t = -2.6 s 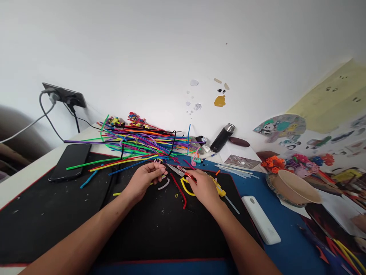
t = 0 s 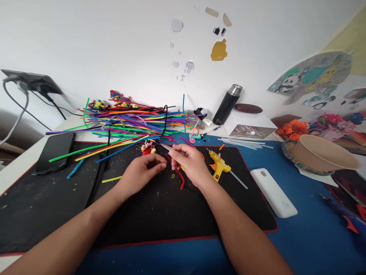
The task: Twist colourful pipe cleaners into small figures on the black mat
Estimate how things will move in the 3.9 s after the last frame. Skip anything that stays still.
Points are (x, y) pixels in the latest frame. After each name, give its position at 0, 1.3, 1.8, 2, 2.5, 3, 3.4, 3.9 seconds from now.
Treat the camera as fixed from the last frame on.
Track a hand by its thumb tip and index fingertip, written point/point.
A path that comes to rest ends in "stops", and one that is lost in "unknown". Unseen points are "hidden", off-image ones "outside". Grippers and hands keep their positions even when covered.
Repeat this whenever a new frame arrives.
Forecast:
small yellow pipe cleaner ring: (173, 176) hidden hidden hidden (165, 158) hidden hidden hidden
short black pipe cleaner piece: (168, 162) (162, 155) (160, 155) (160, 156) (161, 156) stops
left hand: (168, 164)/(167, 167) (162, 155)/(160, 159) (160, 154)/(160, 158) (159, 154)/(159, 158) (161, 155)/(160, 159) (162, 156)/(159, 160) (162, 156)/(160, 160) (163, 158)/(161, 163)
right hand: (167, 151)/(169, 155) (165, 154)/(166, 158) (164, 156)/(165, 159) (163, 157)/(164, 160) (163, 158)/(164, 161) stops

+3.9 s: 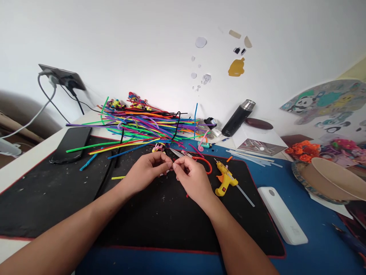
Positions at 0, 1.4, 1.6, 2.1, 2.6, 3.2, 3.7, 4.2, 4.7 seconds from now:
small yellow pipe cleaner ring: hidden (174, 161) (174, 162) (174, 161) (164, 175) (168, 169) (172, 165) (172, 165) hidden
left hand: (175, 163)/(171, 168) (177, 167)/(173, 169) (177, 165)/(172, 168) (174, 159)/(172, 165) (161, 147)/(173, 156) (161, 144)/(174, 158) (172, 157)/(172, 164) (174, 165)/(171, 166) (174, 165)/(173, 162)
right hand: (174, 164)/(174, 169) (175, 162)/(176, 167) (175, 163)/(176, 167) (172, 163)/(175, 167) (167, 173)/(168, 175) (166, 174)/(164, 176) (173, 165)/(173, 168) stops

